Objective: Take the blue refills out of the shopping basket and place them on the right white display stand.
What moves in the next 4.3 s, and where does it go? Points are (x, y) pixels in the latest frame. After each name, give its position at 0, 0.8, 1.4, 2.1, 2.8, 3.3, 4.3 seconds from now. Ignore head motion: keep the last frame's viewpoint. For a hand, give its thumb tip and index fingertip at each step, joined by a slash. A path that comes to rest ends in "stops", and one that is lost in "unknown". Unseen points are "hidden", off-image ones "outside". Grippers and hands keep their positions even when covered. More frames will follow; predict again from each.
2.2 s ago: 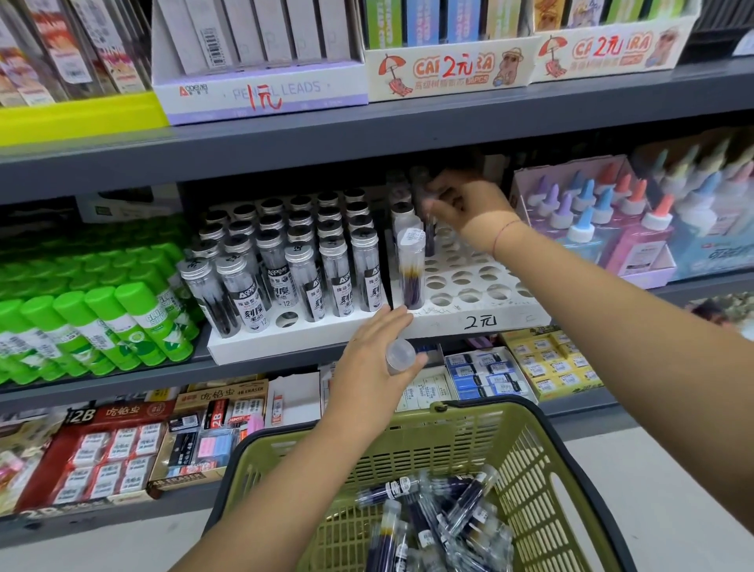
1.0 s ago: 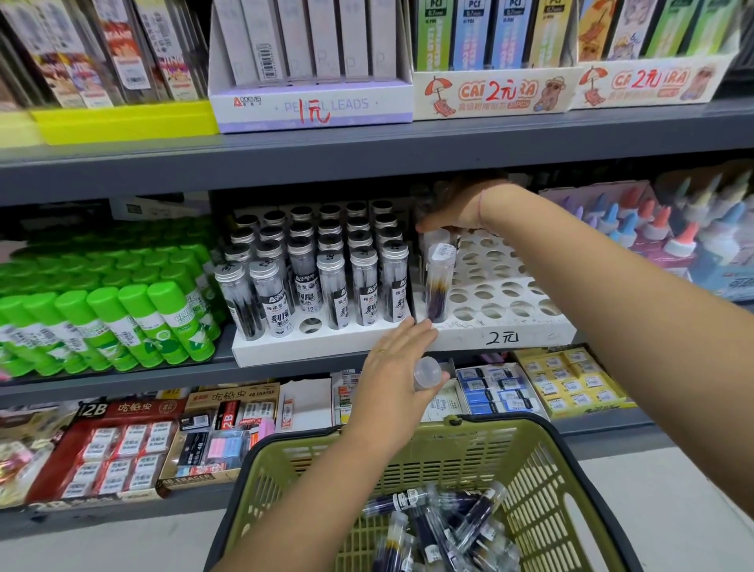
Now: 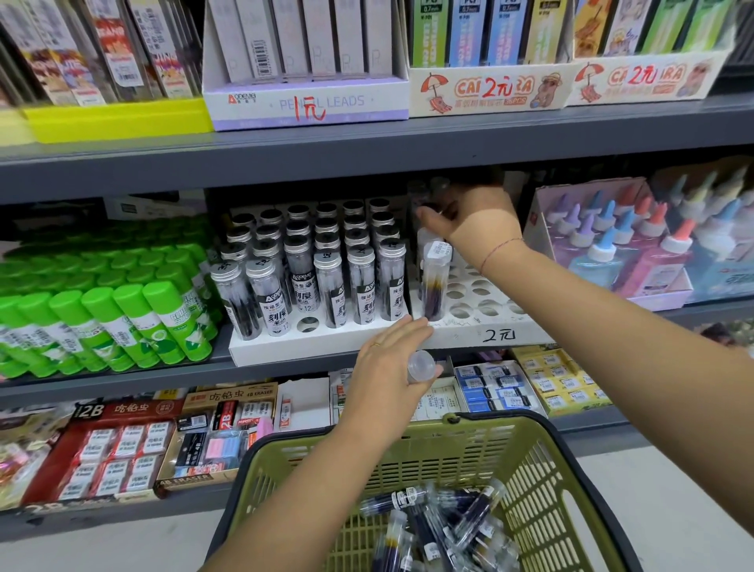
blue refill tube with round cap: (421, 368) (420, 367) (341, 370) (243, 391) (240, 386) (363, 390) (449, 219)
black refill tube with silver cap: hidden (428, 201) (502, 257) (297, 275) (304, 292) stops
left hand: (442, 363)/(436, 318) (442, 363)/(432, 318) (382, 369)/(367, 326) (272, 388)/(251, 340) (268, 383)/(248, 337) (407, 336)/(384, 309) (458, 367)/(433, 309)
right hand: (421, 205)/(453, 221) (416, 192)/(435, 183) (491, 207)/(503, 212) (272, 243)/(282, 218) (289, 259)/(296, 260) (360, 415)/(354, 378) (440, 215)/(443, 181)

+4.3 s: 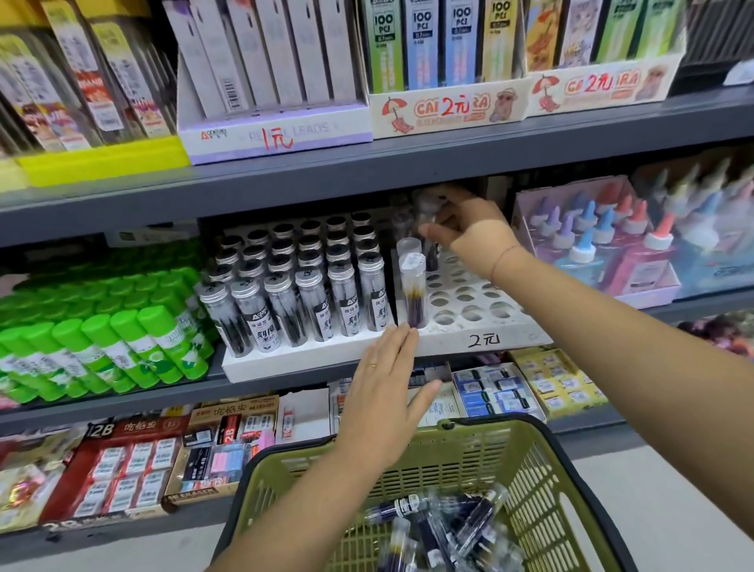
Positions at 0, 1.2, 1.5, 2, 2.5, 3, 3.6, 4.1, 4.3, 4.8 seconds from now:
blue refill tube with round cap: (429, 230) (425, 257) hidden hidden hidden hidden hidden hidden hidden hidden
labelled blue refill tube with round cap: hidden hidden hidden outside outside (346, 564) (300, 528) (345, 380) (360, 366) (419, 374)
blue refill tube with yellow band: hidden hidden hidden hidden outside outside (317, 561) (361, 379) (372, 367) hidden
blue refill tube: hidden hidden hidden hidden hidden hidden outside (389, 380) (453, 270) (435, 254)
left hand: (440, 376)/(416, 319) (369, 464)/(352, 409) (252, 518)/(218, 495) (247, 511)/(225, 491) (313, 554)/(286, 478) outside outside/(319, 562) (361, 418)/(353, 377) (365, 393)/(352, 334) (418, 389)/(413, 358)
right hand: (419, 226)/(421, 193) (463, 311)/(444, 335) outside outside outside (371, 571)/(379, 557) outside (451, 287)/(458, 268) (481, 217)/(498, 190) (443, 221)/(454, 191)

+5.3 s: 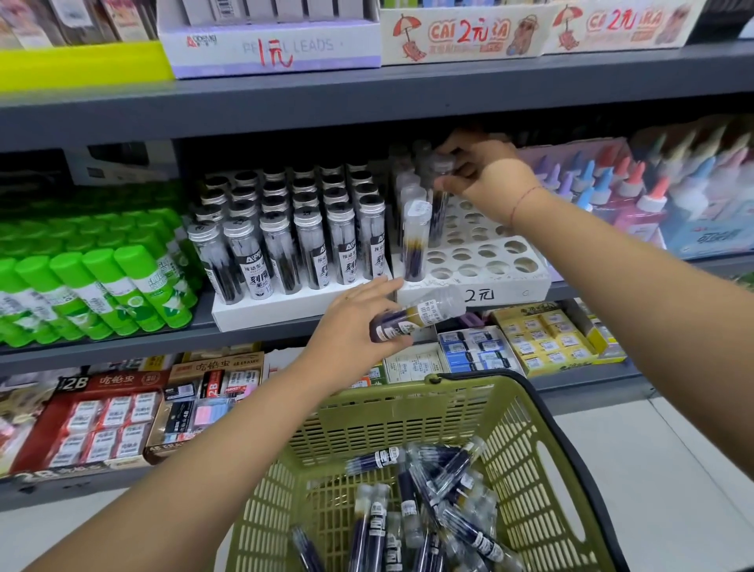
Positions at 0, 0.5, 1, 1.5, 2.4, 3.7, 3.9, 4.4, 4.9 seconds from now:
labelled blue refill tube with round cap: (412, 318) (406, 296) (406, 277) (415, 312) (409, 289) (444, 239) (445, 239) (441, 260) (441, 260)
blue refill tube with yellow band: hidden hidden (419, 311) (476, 195) (440, 206) (440, 206) (440, 206) hidden hidden
left hand: (414, 336)/(409, 307) (419, 327)/(414, 283) (433, 311)/(424, 308) (430, 334)/(417, 280) (428, 317)/(415, 279) (423, 331)/(411, 278) (421, 331)/(413, 278) (292, 442)/(270, 403) (248, 464)/(220, 431)
right hand: (435, 182)/(433, 159) (451, 180)/(449, 167) (423, 282)/(409, 256) (471, 174)/(494, 147) (450, 200)/(449, 173) (439, 225)/(444, 203) (448, 223)/(444, 197) (391, 444)/(397, 408) (441, 534)/(447, 469)

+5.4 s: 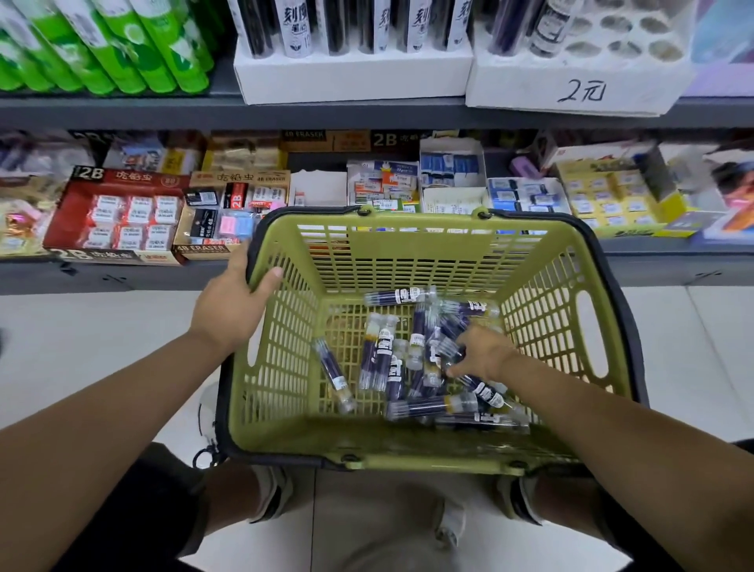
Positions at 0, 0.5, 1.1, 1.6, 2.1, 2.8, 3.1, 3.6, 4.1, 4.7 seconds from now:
blue refill tube with barcode cap: hidden (435, 335) (354, 297) (339, 272) (305, 295) (334, 322) (342, 328) (331, 321) (386, 233) (540, 91)
labelled blue refill tube with round cap: hidden (407, 346) (395, 311) (354, 283) (328, 288) (358, 305) (355, 310) (348, 317) (418, 220) (578, 69)
blue refill tube with yellow band: hidden hidden hidden hidden (434, 360) (365, 352) (362, 335) (356, 324) (405, 244) (561, 112)
labelled blue refill tube: hidden hidden hidden hidden hidden (428, 348) (428, 348) (428, 348) (468, 290) outside
left hand: (277, 266)/(251, 235) (356, 350)/(347, 255) (373, 308)/(371, 310) (387, 298)/(366, 275) (347, 280)/(335, 280) (372, 299)/(370, 311) (399, 333)/(384, 321) (390, 322)/(368, 312) (438, 263)/(424, 239) (564, 150)/(552, 40)
right hand: (445, 371)/(461, 357) (416, 304)/(415, 312) (398, 279)/(387, 302) (371, 279)/(358, 301) (431, 379)/(430, 359) (372, 300)/(381, 310) (367, 279)/(381, 282) (403, 358)/(441, 364) (459, 266)/(497, 269) outside

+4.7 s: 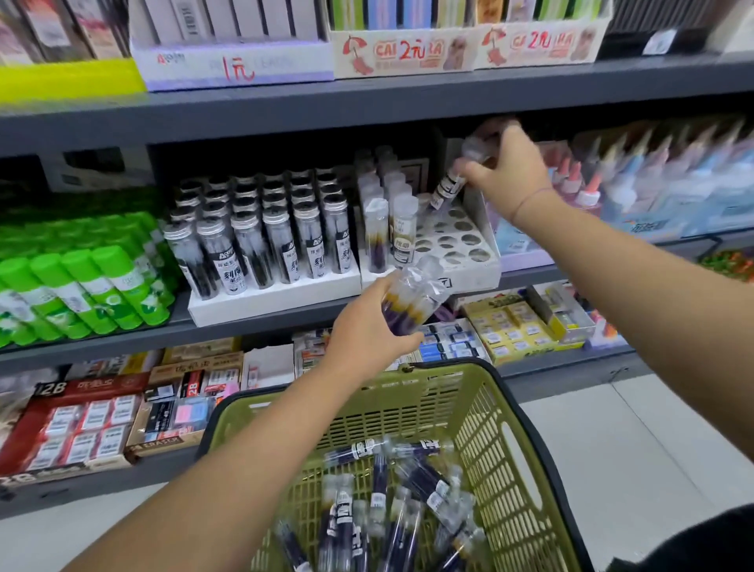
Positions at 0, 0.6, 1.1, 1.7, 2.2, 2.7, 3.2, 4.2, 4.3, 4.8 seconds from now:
blue refill tube with barcode cap: (402, 297) (390, 298) (387, 299) (386, 296) (376, 289) (384, 288) (400, 294) (394, 292) (393, 291) (390, 281)
labelled blue refill tube with round cap: (421, 283) (407, 282) (408, 279) (408, 276) (397, 263) (411, 283) (423, 284) (418, 279) (417, 279) (413, 271)
blue refill tube with yellow band: (419, 308) (410, 297) (405, 297) (403, 296) (400, 292) (459, 222) (431, 161) (411, 171) (411, 171) (417, 166)
labelled blue refill tube: (454, 179) (421, 159) (410, 158) stops
left hand: (428, 332)/(402, 267) (418, 327)/(387, 268) (414, 329)/(390, 281) (417, 330)/(393, 284) (432, 319)/(395, 281) (406, 310)/(399, 303) (413, 305)/(404, 273) (412, 303)/(394, 279) (413, 303)/(393, 276) (421, 294)/(411, 286)
right hand: (454, 163)/(478, 138) (420, 147)/(424, 137) (408, 140)/(409, 124) (404, 161)/(402, 140) (415, 241)/(421, 250) (465, 194)/(482, 175) (435, 138)/(441, 119) (409, 171)/(408, 158) (409, 174)/(408, 157) (419, 286)/(408, 260)

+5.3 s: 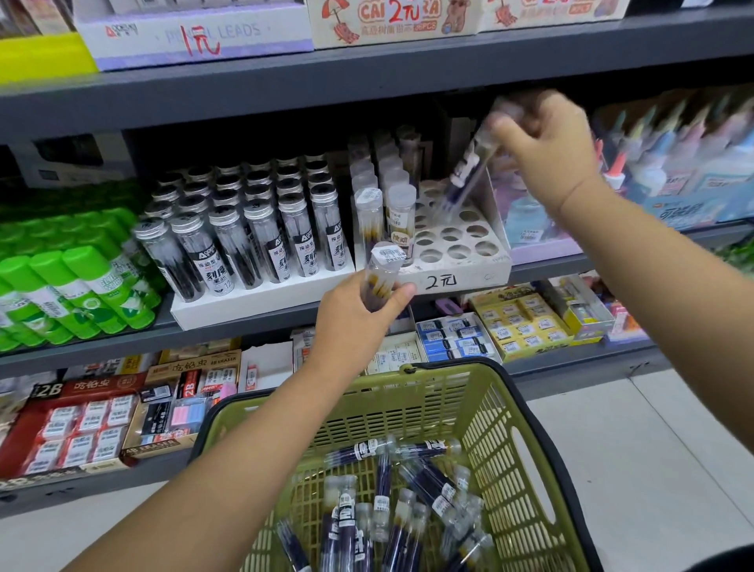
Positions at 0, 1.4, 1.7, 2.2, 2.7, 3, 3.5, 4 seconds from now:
blue refill tube with barcode cap: (381, 276) (391, 269) (447, 242) (435, 175) (427, 175) (422, 183) (421, 195) (417, 187)
labelled blue refill tube with round cap: (471, 163) (411, 166) (411, 166) (411, 166) (411, 166) hidden hidden hidden
left hand: (412, 285)/(404, 290) (428, 275)/(403, 294) (428, 298)/(404, 270) (418, 294)/(398, 265) (417, 294)/(398, 264) (416, 294)/(398, 265) (416, 296)/(398, 265) (247, 413)/(223, 389)
right hand: (490, 123)/(498, 125) (384, 268)/(378, 231) (445, 198)/(455, 176) (428, 137)/(434, 113) (419, 142)/(424, 123) (413, 158)/(415, 140) (415, 180)/(416, 165) (401, 365)/(410, 356)

